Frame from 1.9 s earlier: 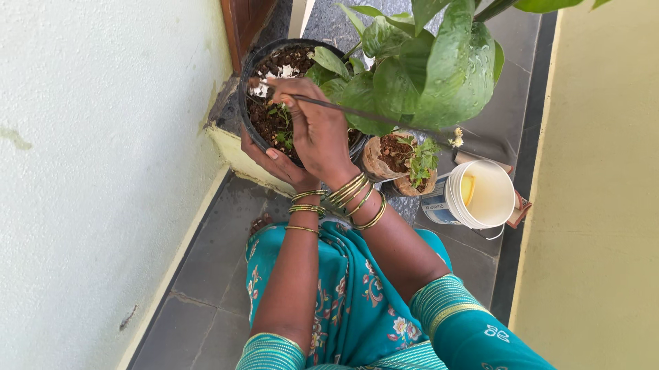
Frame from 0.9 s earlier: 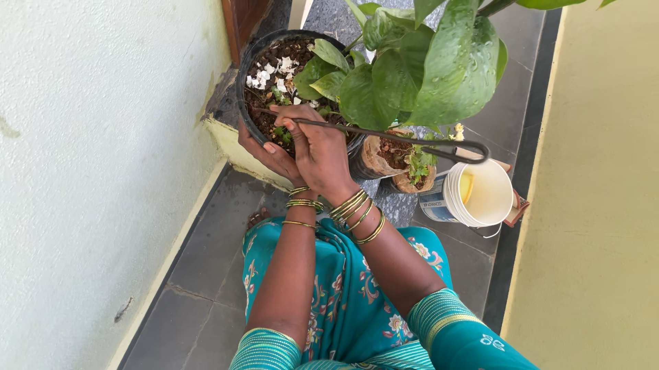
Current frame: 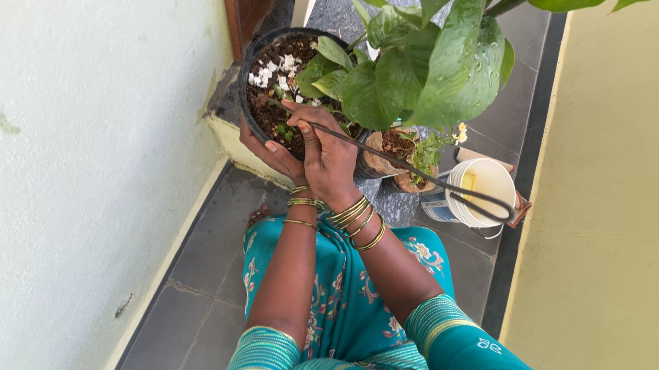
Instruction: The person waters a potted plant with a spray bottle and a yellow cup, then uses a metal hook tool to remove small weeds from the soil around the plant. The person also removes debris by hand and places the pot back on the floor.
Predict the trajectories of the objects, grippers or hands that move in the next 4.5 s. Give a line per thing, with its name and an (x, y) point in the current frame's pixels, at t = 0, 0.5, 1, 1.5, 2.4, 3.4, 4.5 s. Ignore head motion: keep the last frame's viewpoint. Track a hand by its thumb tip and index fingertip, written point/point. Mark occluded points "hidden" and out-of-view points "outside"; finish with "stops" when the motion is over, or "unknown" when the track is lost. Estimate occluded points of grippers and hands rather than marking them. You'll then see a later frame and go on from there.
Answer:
metal hook tool with looped handle: (393, 160) (394, 166) (397, 168) (403, 170) (394, 173) (380, 187) (468, 176)
left hand: (269, 144)/(252, 112) (265, 144)/(246, 110) (269, 142)/(249, 109) (268, 142)/(250, 108) (289, 118)/(276, 106) (280, 105)/(285, 110) (265, 134)/(245, 106)
right hand: (297, 121)/(290, 121) (306, 128)/(299, 128) (308, 123)/(302, 124) (314, 128)/(306, 128) (339, 143)/(325, 141) (327, 144)/(318, 141) (364, 164)/(357, 166)

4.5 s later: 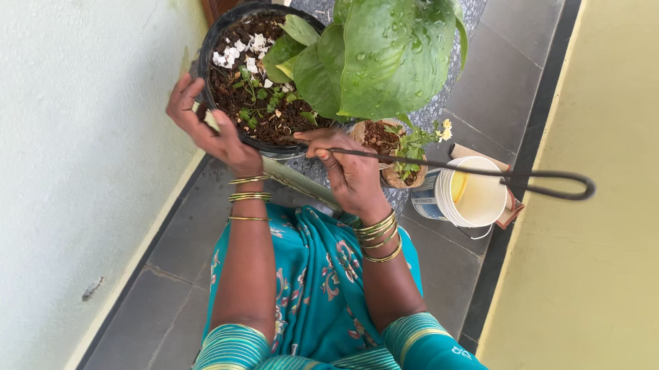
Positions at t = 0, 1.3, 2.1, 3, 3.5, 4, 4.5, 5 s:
metal hook tool with looped handle: (432, 164) (454, 202) (424, 210) (414, 177) (397, 166) (435, 170) (418, 150) (482, 197)
left hand: (218, 111)/(200, 82) (243, 128)/(193, 98) (233, 138)/(191, 102) stops
right hand: (320, 147)/(316, 150) (352, 142)/(344, 145) (317, 152)/(312, 153) (297, 145)/(289, 149) (297, 141)/(289, 146) (328, 135)/(317, 141) (316, 133)/(309, 137) (357, 139)/(349, 146)

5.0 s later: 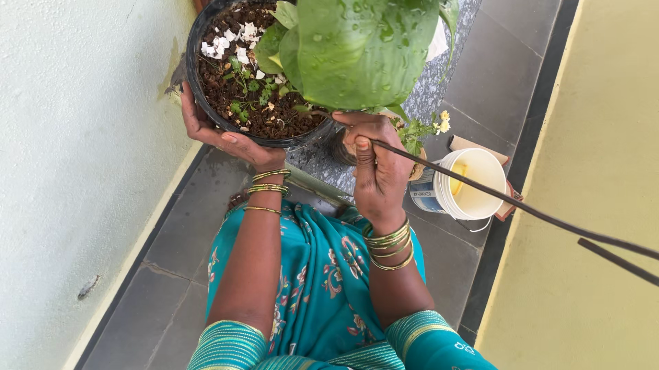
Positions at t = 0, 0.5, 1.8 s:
metal hook tool with looped handle: (484, 189) (452, 162) (297, 164)
left hand: (224, 137)/(182, 94) (226, 135)/(182, 96) (248, 142)/(192, 126)
right hand: (355, 132)/(346, 139) (342, 133)/(337, 136) (304, 143)/(297, 148)

